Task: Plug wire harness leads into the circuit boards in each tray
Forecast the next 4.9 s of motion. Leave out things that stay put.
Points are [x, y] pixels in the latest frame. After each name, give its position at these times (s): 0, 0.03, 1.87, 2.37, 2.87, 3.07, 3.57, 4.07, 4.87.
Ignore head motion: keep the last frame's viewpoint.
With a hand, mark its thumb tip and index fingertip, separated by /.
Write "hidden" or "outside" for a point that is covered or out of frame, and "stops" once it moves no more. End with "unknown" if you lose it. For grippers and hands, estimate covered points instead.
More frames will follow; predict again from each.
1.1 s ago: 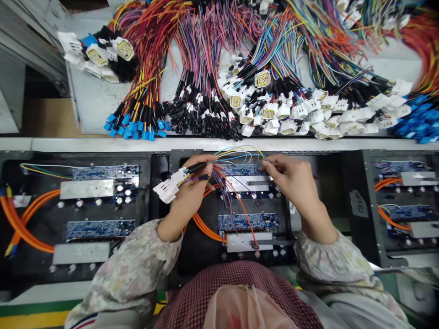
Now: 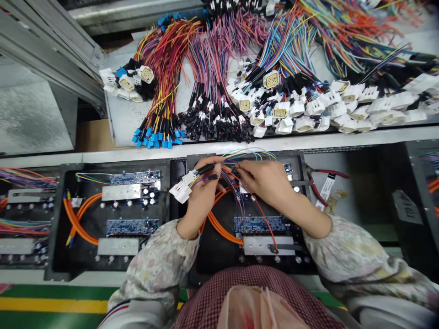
right hand: [238, 168]/[241, 176] [238, 168]/[241, 175] [311, 176]/[307, 171] [298, 170]/[296, 172] [296, 170]/[295, 174] [298, 171]/[299, 174] [272, 169]/[272, 171] [263, 168]/[259, 168] [265, 167]/[260, 167]

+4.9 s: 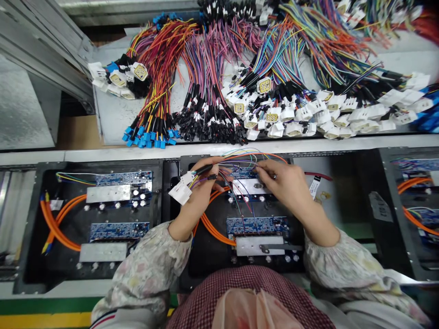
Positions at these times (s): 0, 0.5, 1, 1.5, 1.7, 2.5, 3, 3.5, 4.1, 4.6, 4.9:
wire harness with white connectors: [203, 170] [201, 170] [204, 169] [205, 170] [204, 169] [202, 169] [204, 169] [204, 168] [212, 177] [213, 185] [213, 185]
left hand: [223, 164]/[223, 161] [223, 165]/[223, 162] [225, 165]/[225, 163] [223, 165]/[223, 162] [220, 165]/[221, 162] [222, 164]/[222, 162] [222, 164]/[222, 162] [221, 164]/[222, 161] [218, 171]/[224, 162] [198, 177]/[224, 162] [202, 171]/[223, 160]
right hand: [258, 169]/[253, 169] [256, 190]/[261, 196] [275, 173]/[272, 170] [257, 182]/[258, 177] [245, 177]/[240, 177] [259, 187]/[264, 194] [265, 176]/[269, 181] [265, 170]/[261, 168] [244, 173]/[239, 173] [241, 174]/[236, 173] [239, 174]/[235, 174]

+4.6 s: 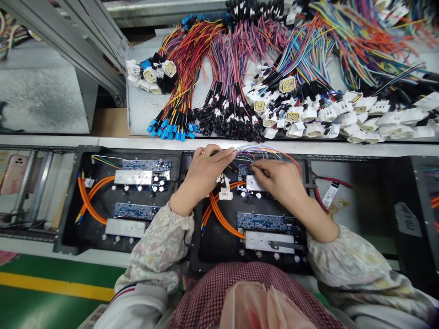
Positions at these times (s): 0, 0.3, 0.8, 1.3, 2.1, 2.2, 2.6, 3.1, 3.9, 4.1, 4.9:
wire harness with white connectors: [226, 179] [226, 179] [220, 185] [243, 157] [241, 151] stops
pink wire harness with black connectors: hidden hidden [226, 102] [272, 52] [248, 182] [248, 182] [232, 166] [230, 164] [225, 159] stops
left hand: [213, 169]/[240, 156] [218, 164]/[239, 154] [225, 166]/[237, 154] [227, 170]/[234, 152] [267, 189]/[266, 183] [266, 191]/[264, 186] [246, 171]/[250, 167] [240, 166]/[245, 163] [235, 161]/[239, 160] stops
right hand: [255, 169]/[250, 169] [253, 170]/[249, 170] [228, 98]/[226, 102] [285, 63]/[271, 57] [280, 202]/[273, 207] [280, 200]/[272, 203] [276, 175]/[271, 175] [262, 168]/[257, 166] [264, 171]/[259, 170] [260, 168]/[255, 168] [260, 176]/[262, 175]

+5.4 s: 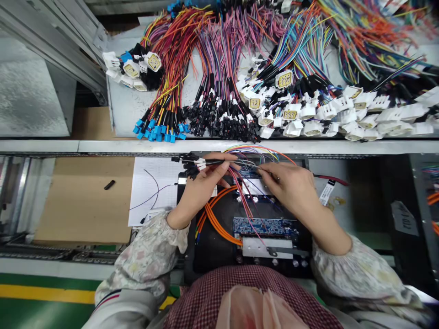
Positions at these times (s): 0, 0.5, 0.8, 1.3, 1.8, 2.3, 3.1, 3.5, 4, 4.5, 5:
right hand: [262, 172]/[257, 171] [261, 171]/[256, 171] [266, 185]/[269, 189] [267, 175]/[264, 177] [272, 190]/[277, 197] [284, 173]/[279, 172] [259, 172]/[253, 170] [260, 176]/[257, 171] [257, 174]/[254, 173] [265, 189]/[266, 190] [268, 175]/[263, 175]

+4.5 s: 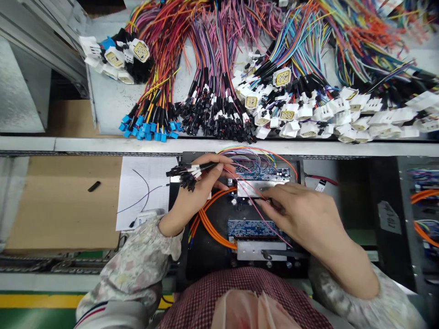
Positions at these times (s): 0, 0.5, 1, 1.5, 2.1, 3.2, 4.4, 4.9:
pink wire harness with black connectors: [213, 165] [210, 168] [211, 166] [229, 156] [225, 156] [231, 164] [227, 157] [227, 157]
left hand: [227, 164]/[231, 165] [225, 161]/[231, 162] [224, 162]/[230, 161] [213, 170]/[236, 157] [228, 177]/[229, 160] [240, 203]/[239, 186] [224, 179]/[223, 169] [224, 179]/[224, 167]
right hand: [260, 193]/[261, 194] [263, 178]/[259, 178] [268, 188]/[267, 184] [289, 174]/[283, 172] [291, 175]/[286, 174] unknown

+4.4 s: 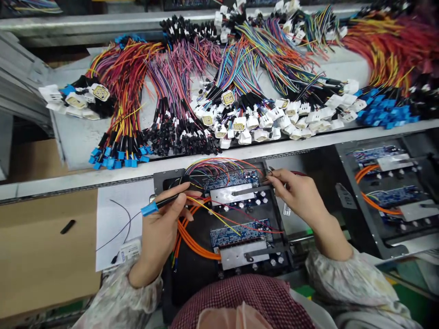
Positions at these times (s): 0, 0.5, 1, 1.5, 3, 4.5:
right hand: [269, 180]/[266, 179] [266, 179]/[264, 178] [267, 180]/[266, 178] [262, 194]/[264, 188] [263, 177]/[265, 177] [211, 187]/[209, 188]

